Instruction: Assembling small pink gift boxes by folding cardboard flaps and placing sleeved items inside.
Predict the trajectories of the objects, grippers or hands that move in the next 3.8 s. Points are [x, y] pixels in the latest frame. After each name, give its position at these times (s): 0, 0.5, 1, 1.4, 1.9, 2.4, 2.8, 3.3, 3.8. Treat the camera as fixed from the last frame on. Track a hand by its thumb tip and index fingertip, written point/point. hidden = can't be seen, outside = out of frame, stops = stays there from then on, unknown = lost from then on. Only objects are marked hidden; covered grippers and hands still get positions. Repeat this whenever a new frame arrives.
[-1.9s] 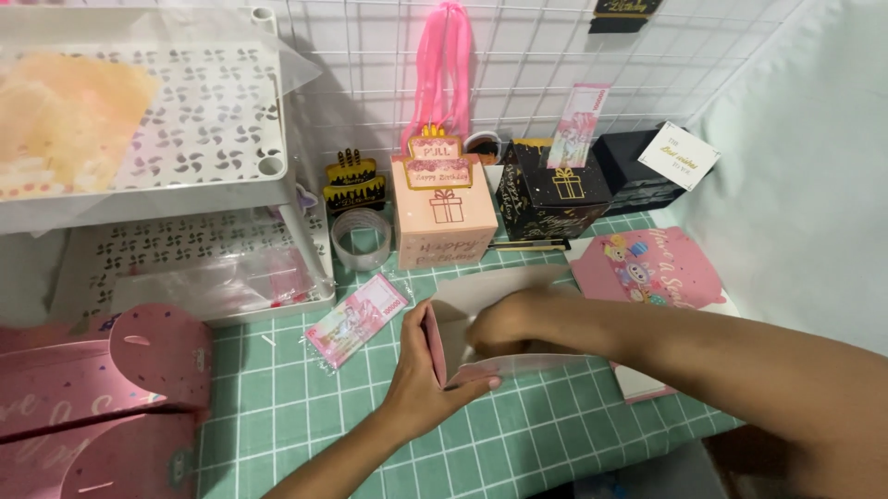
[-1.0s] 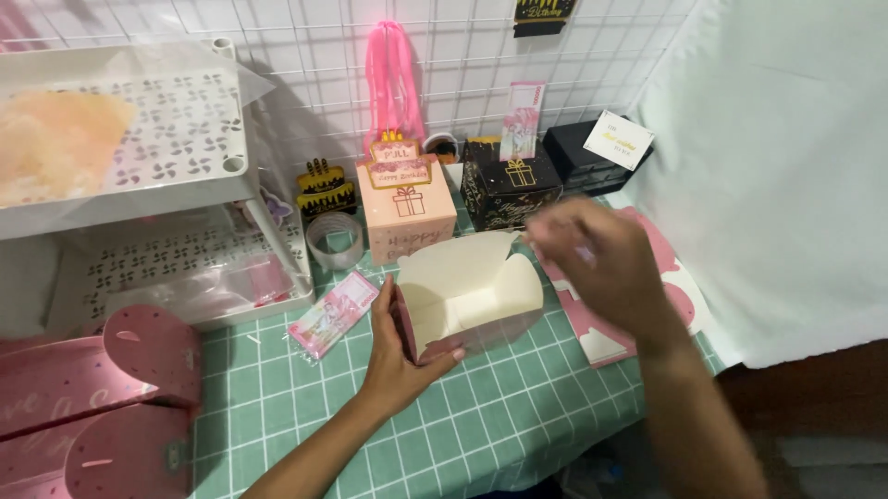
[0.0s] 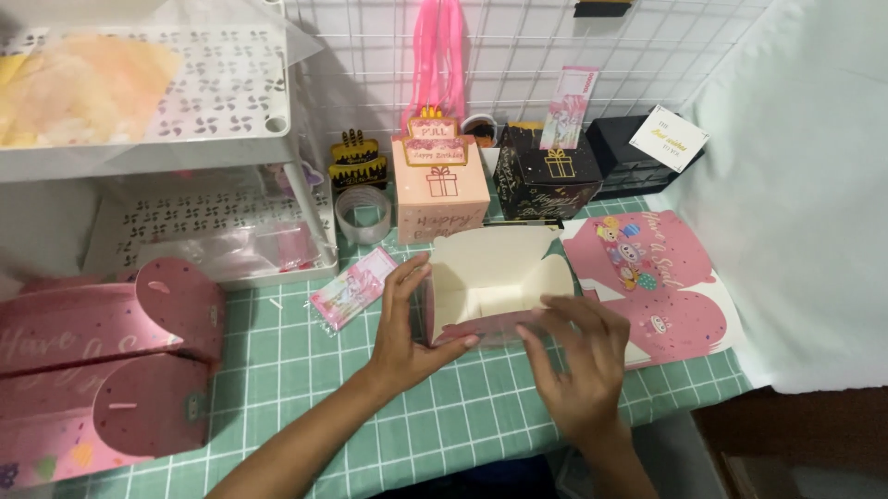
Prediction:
pink cardboard gift box with handle: [494, 294] [507, 304] [507, 308] [511, 307] [511, 304] [506, 307] [512, 305] [501, 295] [491, 242]
left hand: [472, 339]/[429, 267] [493, 325]/[497, 321] [483, 332]/[493, 317] [492, 331]/[492, 313] [493, 339]/[482, 331] [482, 339]/[478, 339] [486, 348]/[483, 336] [480, 254]/[485, 238] [468, 196]/[478, 181]
right hand: [520, 327]/[536, 314] [541, 317]/[546, 308] [536, 330]/[537, 316] [533, 345]/[534, 311] [524, 334]/[534, 325] [521, 340]/[553, 340] [530, 347]/[545, 329] [527, 239]/[521, 230] [510, 187]/[506, 175]

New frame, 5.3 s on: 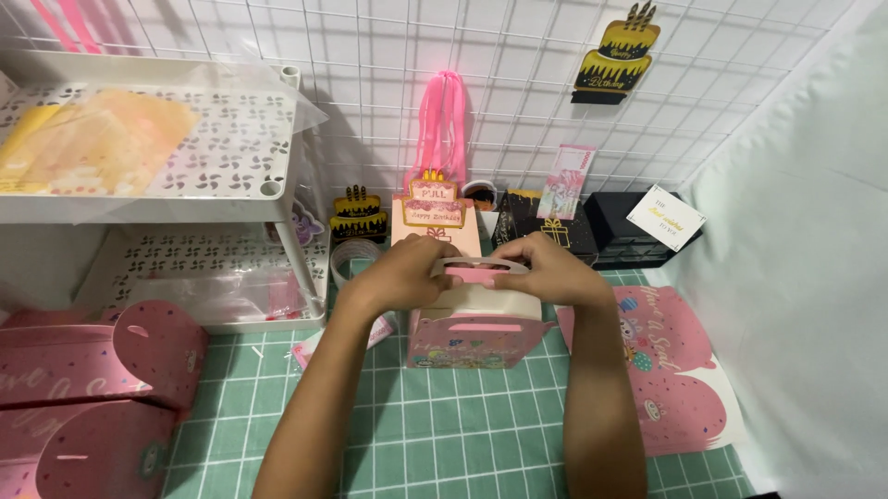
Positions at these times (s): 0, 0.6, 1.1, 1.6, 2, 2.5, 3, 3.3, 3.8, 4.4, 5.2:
pink cardboard gift box with handle: [476, 316] [475, 319] [476, 316] [482, 315] [481, 320] [481, 324] [471, 316] [471, 334] [465, 329] [461, 326] [463, 321]
left hand: [457, 282]/[459, 273] [465, 278]/[463, 273] [456, 279]/[457, 268] [453, 274]/[457, 260] [451, 274]/[457, 261] [455, 280]/[458, 265] [442, 286]/[443, 263] [445, 305]/[460, 276] [441, 294]/[455, 274] [436, 288]/[451, 267] [392, 294]/[388, 283]
right hand: [491, 281]/[483, 275] [482, 283]/[482, 279] [488, 277]/[491, 274] [501, 276]/[506, 274] [489, 276]/[499, 280] [489, 277]/[501, 278] [527, 280]/[531, 248] [526, 282]/[520, 273] [514, 283]/[506, 283] [495, 304]/[502, 307] [514, 310]/[514, 294]

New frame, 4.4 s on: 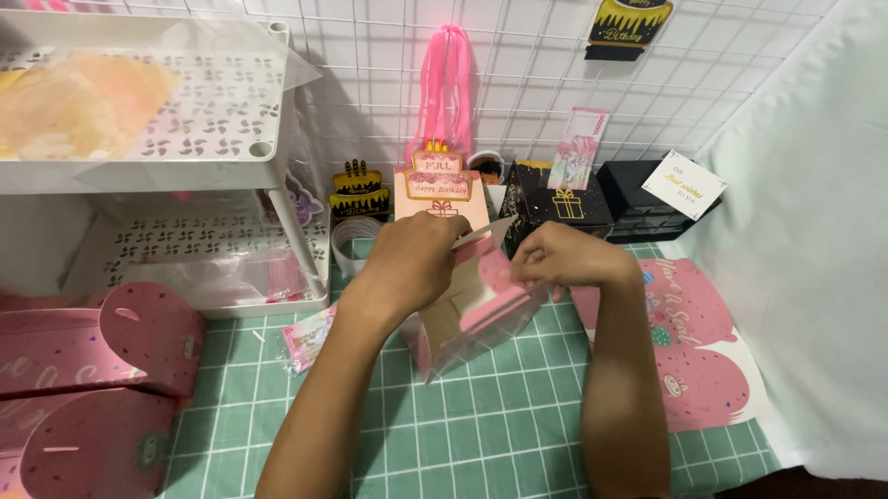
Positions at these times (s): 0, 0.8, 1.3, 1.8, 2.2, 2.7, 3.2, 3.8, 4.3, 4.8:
pink cardboard gift box with handle: [472, 302] [474, 297] [487, 332] [483, 333] [490, 335] [487, 340] [487, 349] [497, 347] [502, 350] [502, 356]
left hand: [444, 261]/[459, 239] [399, 265]/[393, 255] [416, 274]/[416, 272] [457, 209]/[461, 227] [411, 232]/[446, 266] [427, 243]/[454, 271] [430, 263]/[459, 274] [431, 275]/[447, 261] [446, 274]/[467, 287] [452, 273]/[470, 292]
right hand: [507, 278]/[514, 282] [527, 285]/[525, 269] [536, 229]/[518, 262] [478, 256]/[474, 248] [506, 244]/[490, 250] [483, 255]/[488, 253] [498, 281]/[498, 268] [481, 275]/[473, 255] [476, 268]/[483, 266] [477, 343]/[475, 311]

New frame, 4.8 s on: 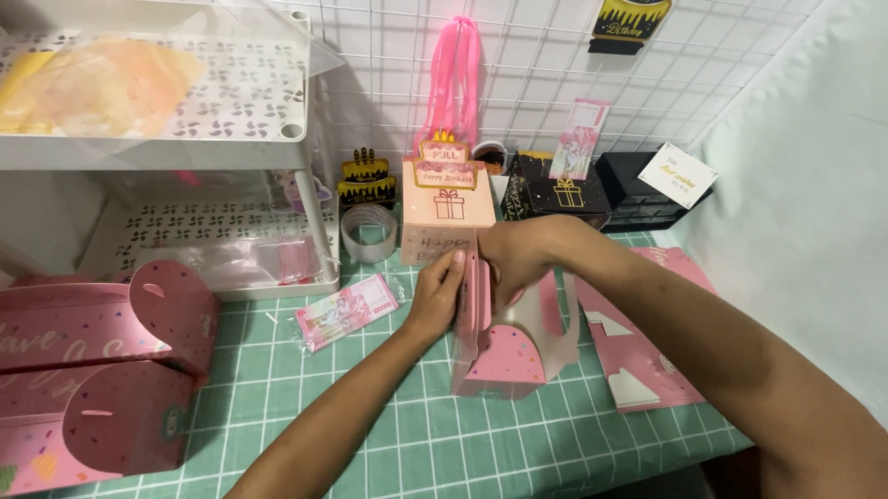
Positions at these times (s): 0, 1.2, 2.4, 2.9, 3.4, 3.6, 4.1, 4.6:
pink cardboard gift box with handle: [509, 330] [514, 328] [514, 339] [505, 308] stops
left hand: [461, 253]/[478, 272] [460, 255]/[475, 274] [490, 259]/[486, 288] [451, 301]/[456, 275] [434, 272]/[449, 274] [460, 337]/[450, 294] [465, 320]/[447, 272] [466, 334]/[482, 321]
right hand: [487, 317]/[483, 288] [504, 285]/[497, 258] [554, 404]/[554, 407] [587, 310]/[561, 327] [565, 333]/[564, 324] [555, 324]/[576, 311] [525, 341]/[543, 319] [512, 353]/[514, 327]

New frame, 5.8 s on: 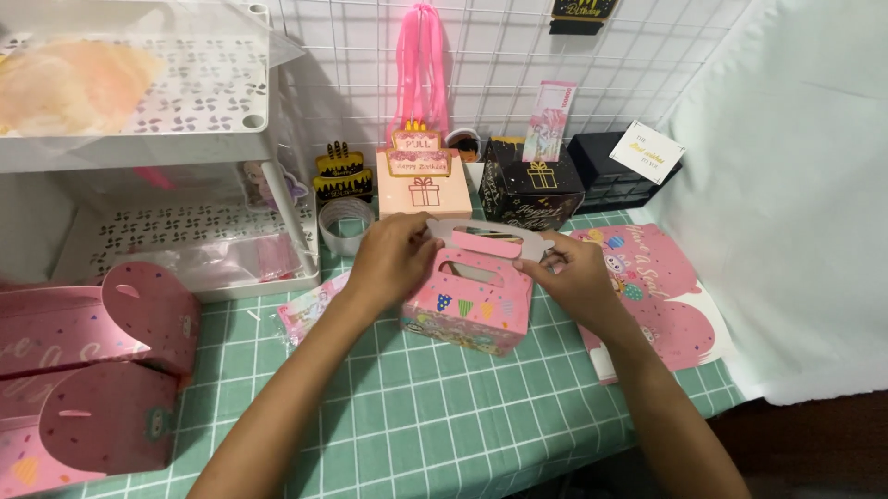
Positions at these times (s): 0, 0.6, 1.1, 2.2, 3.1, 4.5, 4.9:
left hand: [434, 250]/[425, 245] [425, 270]/[446, 259] [419, 273]/[449, 248] [417, 276]/[455, 246] [431, 245]/[429, 242] [435, 295]/[455, 293] [404, 319]/[454, 289]
right hand: [523, 266]/[533, 251] [525, 267]/[499, 260] [527, 290]/[487, 272] [535, 284]/[507, 251] [513, 333]/[532, 312] [542, 354]/[518, 323] [539, 349]/[494, 296]

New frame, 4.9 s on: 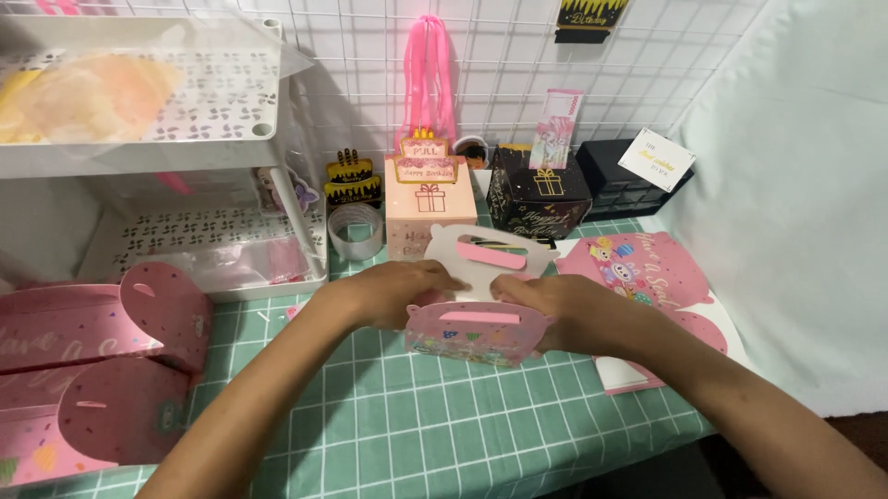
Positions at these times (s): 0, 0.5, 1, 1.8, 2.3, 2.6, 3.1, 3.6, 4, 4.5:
pink cardboard gift box with handle: [480, 305] [489, 287] [486, 297] [490, 299] [492, 313] [480, 316] stops
left hand: [405, 321]/[456, 292] [448, 300]/[459, 278] [436, 311]/[475, 293] [467, 312]/[431, 285] [477, 310]/[460, 298] [439, 307]/[445, 284] [448, 295]/[444, 274] [478, 281]/[479, 286] [482, 297]/[467, 292] [476, 308]/[465, 282]
right hand: [538, 354]/[494, 299] [555, 289]/[557, 284] [535, 283]/[551, 281] [560, 284]/[550, 285] [504, 334]/[514, 285] [501, 327]/[507, 293] [501, 308]/[509, 275] [502, 302]/[520, 284] [508, 308]/[523, 296] [500, 322]/[527, 291]

